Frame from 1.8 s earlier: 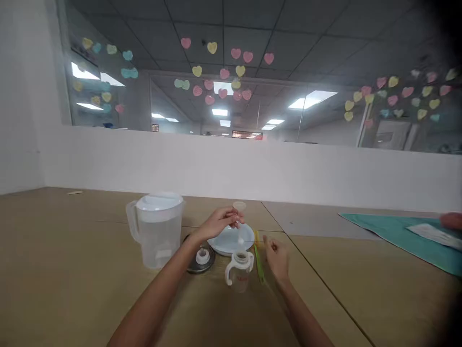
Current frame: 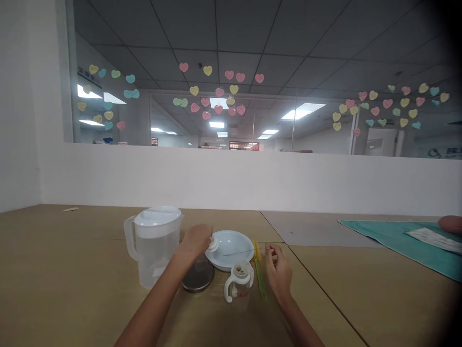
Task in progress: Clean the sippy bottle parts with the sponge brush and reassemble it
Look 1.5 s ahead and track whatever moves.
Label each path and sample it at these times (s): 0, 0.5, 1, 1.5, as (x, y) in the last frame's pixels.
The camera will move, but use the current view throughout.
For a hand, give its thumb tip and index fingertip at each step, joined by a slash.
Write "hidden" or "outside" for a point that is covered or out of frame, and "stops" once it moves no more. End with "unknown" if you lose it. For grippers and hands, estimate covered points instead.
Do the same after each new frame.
white collar ring with teat: (212, 244) (263, 254) (272, 264) (268, 265)
left hand: (208, 238)/(210, 237) (255, 258)/(258, 260) (266, 254)/(269, 257) (263, 250)/(264, 255)
right hand: (269, 248)/(266, 246) (259, 259)/(267, 243) (261, 265)/(277, 254) (260, 267)/(275, 254)

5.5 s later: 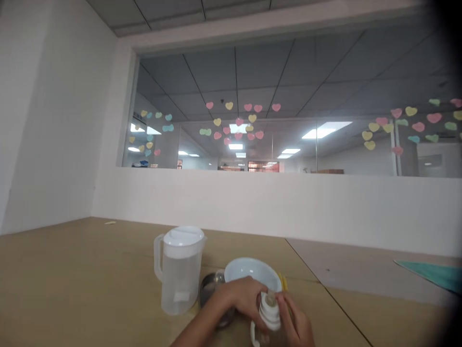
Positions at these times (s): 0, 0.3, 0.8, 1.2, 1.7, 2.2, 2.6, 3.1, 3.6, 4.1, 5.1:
clear sippy bottle with white handles: (269, 333) (272, 334) (269, 332) (270, 331) (260, 327) (267, 332) (265, 330) (264, 326) (263, 326) (266, 332) (263, 328)
white collar ring with teat: (270, 307) (272, 306) (270, 302) (269, 302) (260, 300) (269, 305) (265, 302) (265, 302) (264, 301) (272, 309) (267, 307)
clear dome cap: (219, 279) (219, 279) (219, 279) (219, 279) (219, 279) (219, 279) (219, 279) (220, 279) (221, 279) (274, 294) (265, 291)
left hand: (265, 334)/(267, 310) (270, 335)/(267, 313) (265, 327)/(266, 312) (268, 328)/(267, 312) (255, 328)/(258, 312) (256, 328)/(261, 309) (256, 330)/(261, 313) (231, 301)/(241, 276) (223, 294)/(226, 278) (273, 306)/(273, 288) (267, 309)/(259, 296)
right hand: (280, 302)/(273, 305) (288, 303)/(280, 306) (279, 325)/(272, 315) (281, 320)/(276, 311) (261, 308)/(264, 284) (259, 304)/(269, 299) (261, 305)/(265, 298) (259, 305)/(267, 298) (258, 305)/(265, 297) (262, 306)/(266, 292) (263, 305)/(266, 298)

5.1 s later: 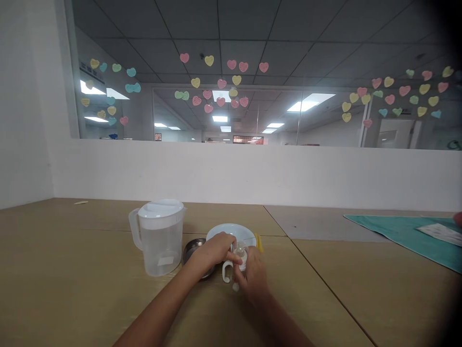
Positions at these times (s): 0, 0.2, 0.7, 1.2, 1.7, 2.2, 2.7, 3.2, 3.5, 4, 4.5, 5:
white collar ring with teat: (241, 261) (242, 261) (242, 261) (245, 262) (249, 266) (244, 263) (246, 259) (244, 261) (241, 261) (241, 260) (246, 260) (243, 255)
clear dome cap: (240, 251) (240, 250) (240, 250) (243, 252) (246, 255) (245, 240) (230, 235) hidden hidden hidden hidden hidden
left hand: (241, 263)/(235, 254) (241, 264)/(234, 254) (243, 267)/(232, 256) (245, 269)/(240, 245) (249, 273)/(245, 253) (252, 252)/(242, 240) (226, 246)/(233, 228) (241, 241)/(247, 239) (236, 258)/(250, 252) (238, 256)/(248, 251) (250, 252)/(249, 250) (244, 243)/(241, 243)
right hand: (238, 260)/(241, 255) (238, 261)/(242, 255) (240, 261)/(243, 253) (241, 262)/(246, 258) (243, 266)/(248, 264) (239, 265)/(244, 262) (240, 261)/(245, 261) (236, 268)/(243, 262) (234, 271)/(238, 253) (235, 271)/(238, 256) (238, 265)/(245, 258) (238, 265)/(246, 261)

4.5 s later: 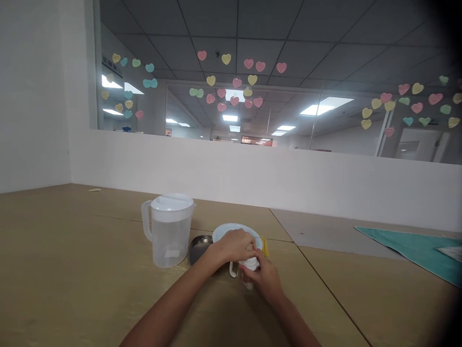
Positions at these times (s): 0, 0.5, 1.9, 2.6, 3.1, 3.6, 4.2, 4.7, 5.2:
white collar ring with teat: (250, 261) (248, 255) (241, 236) (240, 234) (242, 233) (242, 234) (245, 235) (260, 242) (261, 246)
weighted straw with clear disc top: hidden hidden (248, 264) (267, 239) (267, 241) (257, 246) hidden hidden hidden
left hand: (256, 253)/(255, 251) (250, 243)/(246, 244) (244, 223)/(240, 227) (242, 222)/(239, 225) (242, 222)/(240, 225) (242, 222)/(239, 225) (243, 224)/(243, 227) (254, 237)/(255, 237) (255, 248)/(253, 240)
right hand: (242, 265)/(249, 258) (242, 264)/(250, 261) (249, 253)/(249, 246) (273, 240)/(268, 234) (272, 241)/(269, 239) (268, 243)/(261, 239) (259, 247)/(252, 241) (260, 248)/(262, 233) (258, 254)/(261, 236)

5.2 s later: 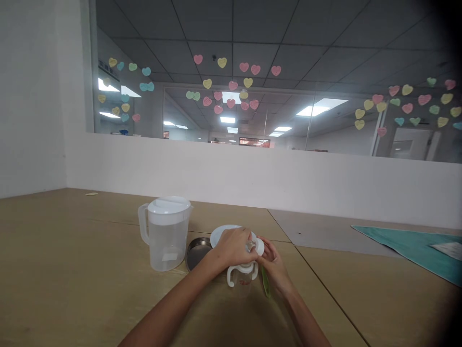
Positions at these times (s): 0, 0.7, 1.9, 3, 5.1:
left hand: (253, 249)/(251, 242) (252, 245)/(251, 246) (254, 246)/(255, 241) (257, 244)/(261, 239) (136, 207)/(126, 209)

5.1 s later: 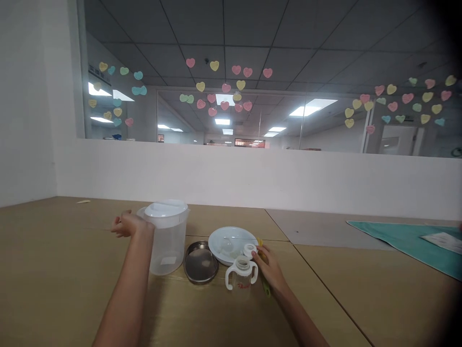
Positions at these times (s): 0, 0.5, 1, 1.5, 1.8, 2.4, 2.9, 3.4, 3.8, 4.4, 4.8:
translucent pitcher with white lid: (168, 237) (169, 236) (169, 235) (177, 233) (179, 228) (193, 222) (199, 224) (209, 227) (213, 228) (214, 227) (200, 227)
left hand: (132, 214)/(121, 216) (150, 205)/(148, 202) (148, 199)/(153, 200) (165, 199)/(165, 195) (183, 198)/(183, 193) (206, 200)/(208, 193) (201, 198)/(202, 193) (227, 205)/(233, 201) (235, 211)/(243, 206) (234, 211)/(242, 207) (195, 193)/(194, 189)
right hand: (254, 252)/(254, 247) (252, 254)/(251, 250) (265, 250)/(263, 267) (251, 256)/(247, 266) (249, 259)/(248, 270) (254, 261)/(257, 279) (256, 260)/(257, 277) (255, 260)/(256, 277) (255, 260)/(257, 277) (254, 260)/(256, 277) (254, 259)/(254, 274)

